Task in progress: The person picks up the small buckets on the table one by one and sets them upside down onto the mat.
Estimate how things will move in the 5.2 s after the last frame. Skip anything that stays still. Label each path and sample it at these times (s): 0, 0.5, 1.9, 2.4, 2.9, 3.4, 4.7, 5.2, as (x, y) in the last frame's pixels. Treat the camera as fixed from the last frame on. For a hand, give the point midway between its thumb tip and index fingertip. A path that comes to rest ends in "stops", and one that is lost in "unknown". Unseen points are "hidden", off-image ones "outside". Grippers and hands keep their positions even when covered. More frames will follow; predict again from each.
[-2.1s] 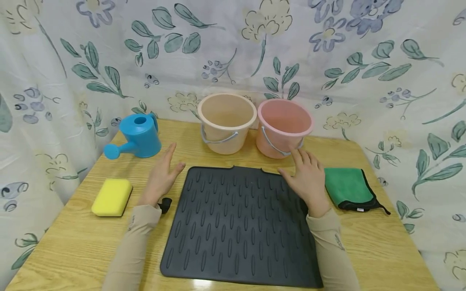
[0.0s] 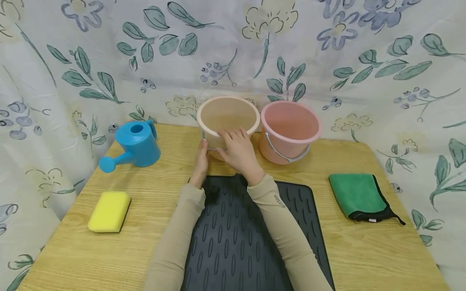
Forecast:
beige plastic bucket: (228, 127) (227, 126) (225, 126) (227, 128) (226, 128) (219, 136) (229, 170) (223, 178)
left hand: (201, 137) (199, 139) (186, 135) (192, 133) (181, 132) (170, 137) (212, 174) (221, 181)
right hand: (213, 140) (212, 134) (213, 133) (210, 137) (209, 152) (227, 162) (261, 186) (251, 198)

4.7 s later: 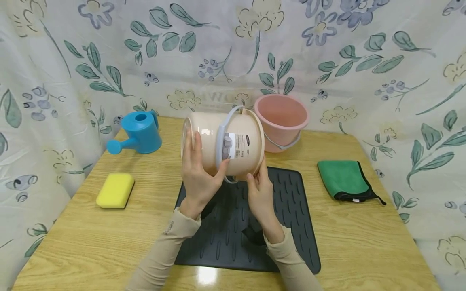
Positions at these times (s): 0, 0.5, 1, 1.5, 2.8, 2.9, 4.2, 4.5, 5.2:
beige plastic bucket: (222, 143) (217, 149) (211, 159) (212, 170) (211, 178) (210, 179) (207, 181) stops
left hand: (208, 145) (215, 150) (220, 163) (226, 175) (218, 186) (218, 187) (243, 191) (258, 187) (263, 146)
right hand: (251, 162) (243, 172) (225, 194) (213, 209) (200, 222) (199, 221) (229, 217) (253, 201) (275, 160)

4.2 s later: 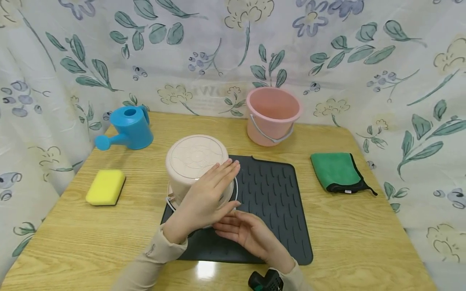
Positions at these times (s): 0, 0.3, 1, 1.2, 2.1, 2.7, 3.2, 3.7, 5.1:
pink plastic bucket: (272, 116) (272, 116) (272, 116) (272, 116) (272, 116) (273, 113) (272, 113) (272, 115) (283, 109)
left hand: (234, 185) (249, 180) (255, 139) (251, 135) (247, 135) (250, 135) (249, 135) (251, 137) (258, 114)
right hand: (221, 211) (244, 195) (267, 153) (271, 142) (270, 121) (264, 118) (262, 116) (259, 123) (294, 104)

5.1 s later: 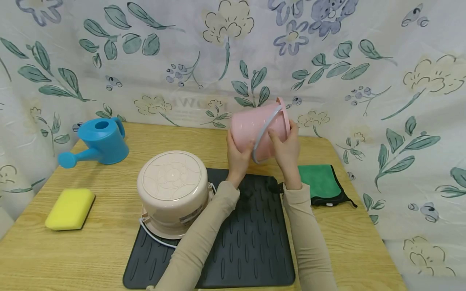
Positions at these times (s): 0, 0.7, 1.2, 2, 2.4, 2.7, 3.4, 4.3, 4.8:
pink plastic bucket: (261, 130) (268, 132) (269, 134) (264, 148) (263, 157) (260, 169) (256, 189) (254, 198) (257, 204)
left hand: (237, 132) (257, 134) (281, 145) (293, 162) (292, 174) (289, 182) (286, 193) (281, 202) (285, 210)
right hand: (274, 124) (293, 128) (297, 138) (283, 159) unknown

